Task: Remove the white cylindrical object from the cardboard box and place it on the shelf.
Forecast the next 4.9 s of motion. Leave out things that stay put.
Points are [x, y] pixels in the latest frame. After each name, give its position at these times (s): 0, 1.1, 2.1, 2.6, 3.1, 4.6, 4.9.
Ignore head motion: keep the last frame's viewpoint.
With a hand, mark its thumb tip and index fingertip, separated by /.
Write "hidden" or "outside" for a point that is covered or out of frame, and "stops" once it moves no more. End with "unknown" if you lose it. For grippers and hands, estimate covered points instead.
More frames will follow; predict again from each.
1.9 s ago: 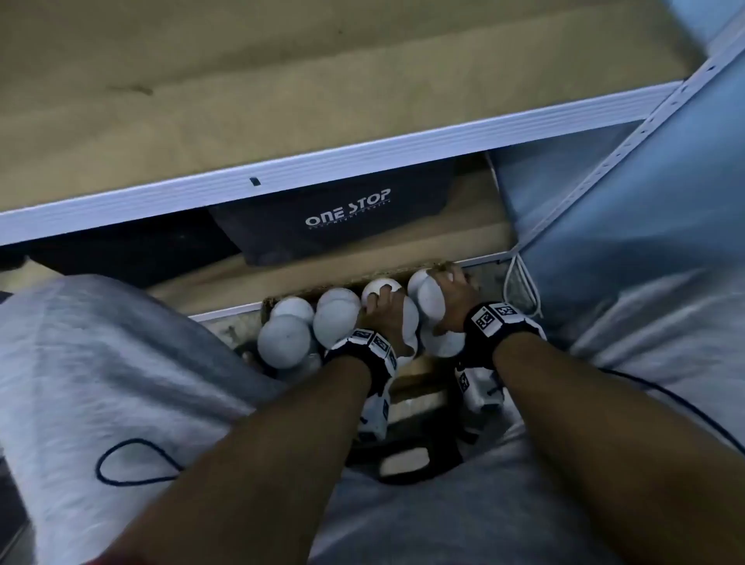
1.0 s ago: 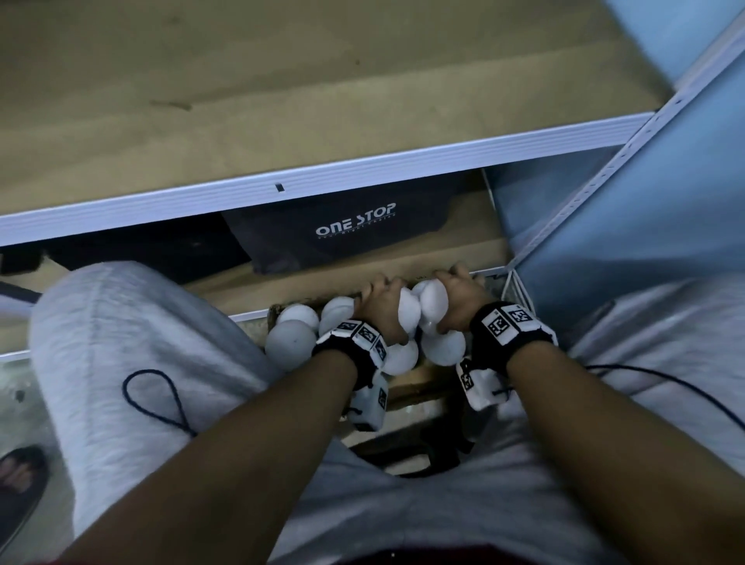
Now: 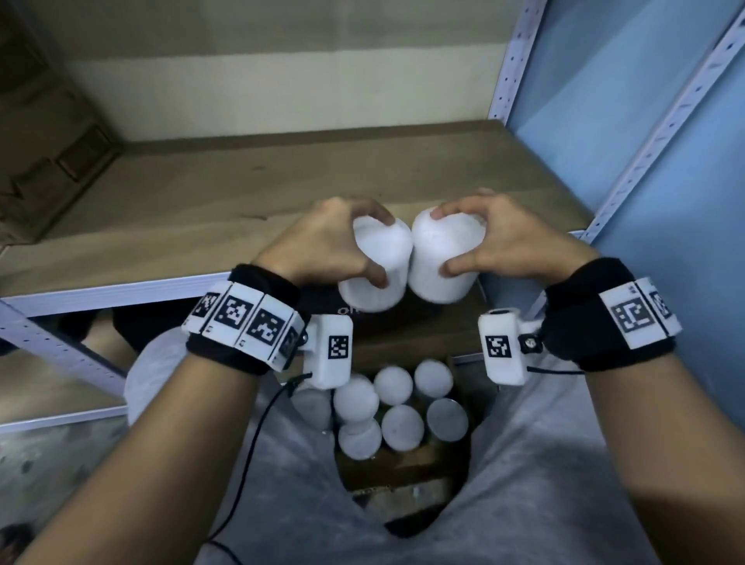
white cylindrical container: [376, 262] [371, 209] [393, 168] [400, 136] [406, 118] [393, 123] [393, 123]
white cylindrical container: [445, 255] [428, 205] [433, 164] [431, 132] [433, 116] stops
left hand: [388, 280]/[393, 222] [379, 204]/[375, 185] [379, 156]/[394, 152] [388, 121]/[399, 119] [396, 100]/[405, 99] [315, 339]/[308, 307] [312, 386]/[307, 356]
right hand: [435, 276]/[427, 218] [432, 194]/[431, 181] [441, 154]/[435, 152] [438, 115]/[436, 113] [440, 103]/[435, 105] [347, 318]/[348, 291] [351, 372]/[349, 345]

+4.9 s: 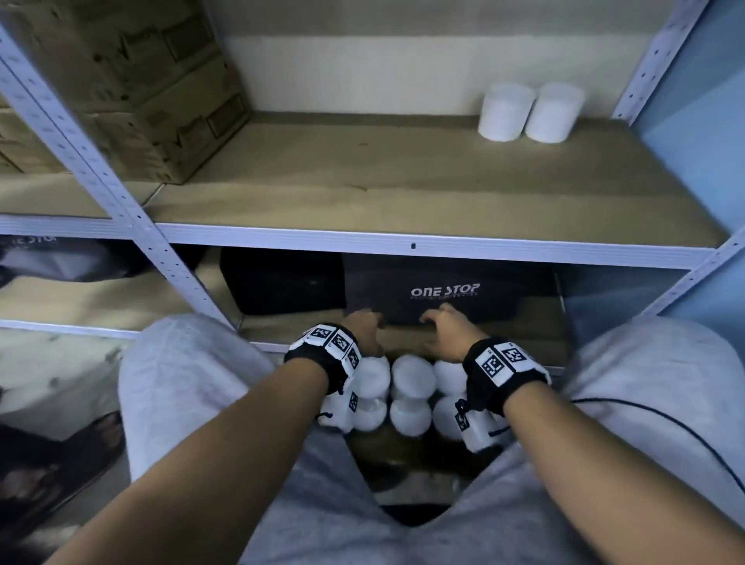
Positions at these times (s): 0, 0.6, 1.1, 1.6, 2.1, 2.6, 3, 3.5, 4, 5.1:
white cylindrical container: [371, 377] [375, 374] [374, 382] [380, 369] [387, 322] [392, 229] [399, 198] [400, 196] [403, 193] [412, 124]
white cylindrical container: [413, 377] [408, 377] [407, 382] [411, 362] [423, 320] [458, 223] [455, 199] [455, 197] [455, 195] [449, 127]
left hand: [381, 352]/[380, 325] [381, 399]/[378, 352] [377, 403]/[378, 360] [385, 394]/[380, 345] [389, 345]/[391, 293] [396, 244]/[414, 176] [410, 204]/[411, 170] [405, 204]/[410, 166] [397, 187]/[415, 176] [405, 110]/[418, 107]
right hand: [420, 347]/[421, 323] [399, 401]/[414, 355] [400, 403]/[407, 358] [410, 388]/[408, 342] [425, 348]/[417, 295] [460, 250]/[445, 170] [447, 210]/[451, 163] [451, 215]/[452, 160] [468, 191]/[455, 185] [461, 116]/[451, 116]

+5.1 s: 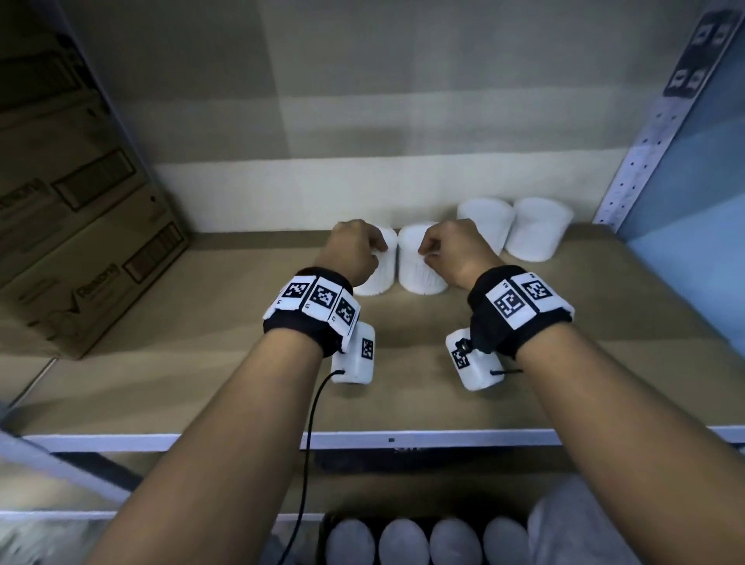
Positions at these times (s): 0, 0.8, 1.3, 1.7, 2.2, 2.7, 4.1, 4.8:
white cylindrical container: [377, 260] [381, 229] [374, 231] stops
white cylindrical container: [421, 259] [422, 229] stops
white cylindrical container: outside outside outside outside outside outside outside [364, 424]
white cylindrical container: outside outside outside outside outside outside outside [452, 412]
left hand: [367, 252]/[382, 245] [380, 233]/[387, 214] [427, 313]/[425, 276] [487, 438]/[480, 382] outside/[503, 515] outside outside/[508, 531] [393, 454]/[380, 341]
right hand: [435, 254]/[422, 252] [426, 235]/[423, 221] [470, 310]/[472, 283] [543, 425]/[540, 381] outside/[550, 536] outside outside/[555, 527] [429, 442]/[437, 342]

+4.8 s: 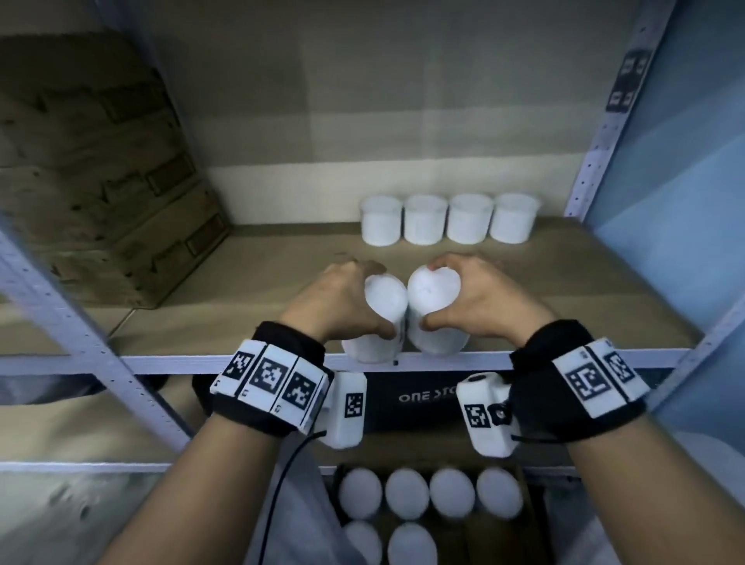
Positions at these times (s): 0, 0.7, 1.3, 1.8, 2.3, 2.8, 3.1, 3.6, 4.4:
white cylindrical container: [377, 316] [344, 301] [343, 301] [323, 284] [296, 251] [296, 228] stops
white cylindrical container: [435, 309] [392, 295] [391, 296] [372, 277] [338, 247] [327, 225] [328, 221] [337, 222] [337, 222]
left hand: [396, 333]/[387, 269] [361, 305]/[346, 267] [347, 301]/[354, 286] [329, 282]/[334, 271] [299, 243]/[299, 242] [293, 222]/[297, 214] [295, 216]/[300, 206] [284, 212]/[285, 196] [362, 418]/[359, 386]
right hand: [420, 327]/[426, 269] [378, 299]/[390, 266] [393, 296]/[389, 281] [373, 275]/[368, 267] [337, 244]/[334, 235] [326, 219]/[324, 211] [330, 216]/[328, 209] [338, 231]/[342, 215] [381, 379]/[380, 363]

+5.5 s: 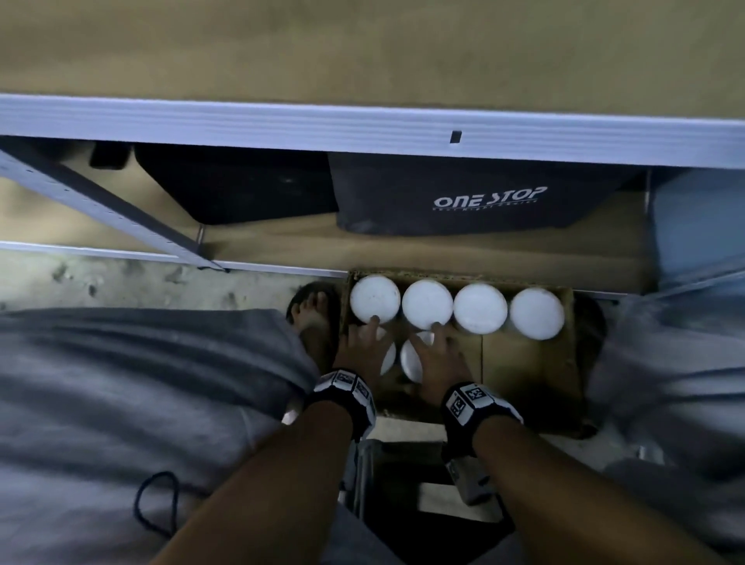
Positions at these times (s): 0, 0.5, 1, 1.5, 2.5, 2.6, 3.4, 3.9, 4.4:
white cylindrical container: [377, 352] [383, 353] [410, 325] [473, 245] outside outside outside outside outside
white cylindrical container: [420, 356] [427, 360] [481, 325] [594, 237] [643, 3] [647, 1] outside outside outside
left hand: [389, 366]/[394, 327] [396, 365]/[398, 324] [410, 366]/[422, 283] [510, 312]/[533, 154] outside outside outside outside outside
right hand: [404, 386]/[411, 332] [415, 389]/[418, 328] [481, 370]/[481, 299] [621, 328]/[661, 135] outside outside outside outside outside

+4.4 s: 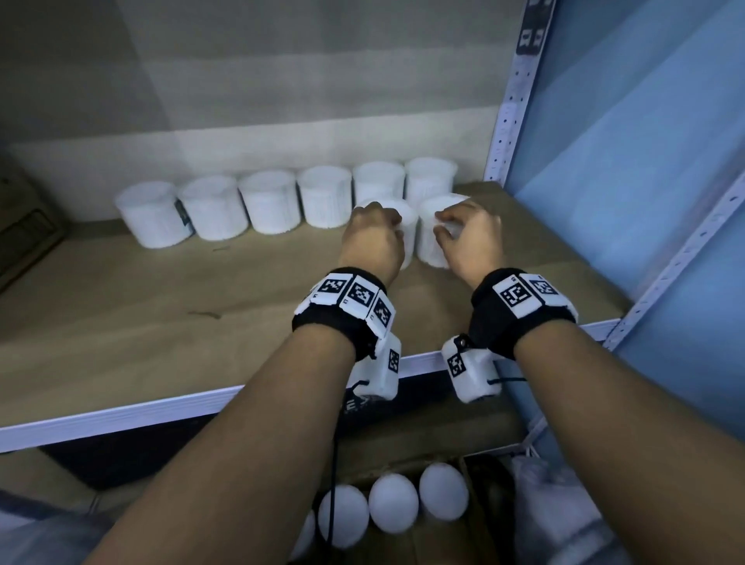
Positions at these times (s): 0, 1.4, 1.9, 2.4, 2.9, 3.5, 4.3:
white cylindrical container: [441, 230] [451, 215] stops
white cylindrical container: [393, 502] [393, 502] [393, 502] [396, 500] [399, 500] [399, 495] [317, 458]
white cylindrical container: [443, 490] [443, 490] [443, 490] [441, 489] [440, 489] [442, 484] [397, 438]
left hand: [396, 227]/[394, 219] [364, 258]/[359, 225] [399, 482]/[396, 453] [403, 536]/[394, 485] [417, 533]/[400, 477] [422, 525]/[399, 464] [336, 478]/[342, 387]
right hand: [440, 227]/[440, 217] [436, 283]/[432, 262] [441, 478]/[436, 474] [441, 516]/[443, 477] [430, 519]/[426, 459] [426, 504]/[434, 454] [375, 474]/[365, 390]

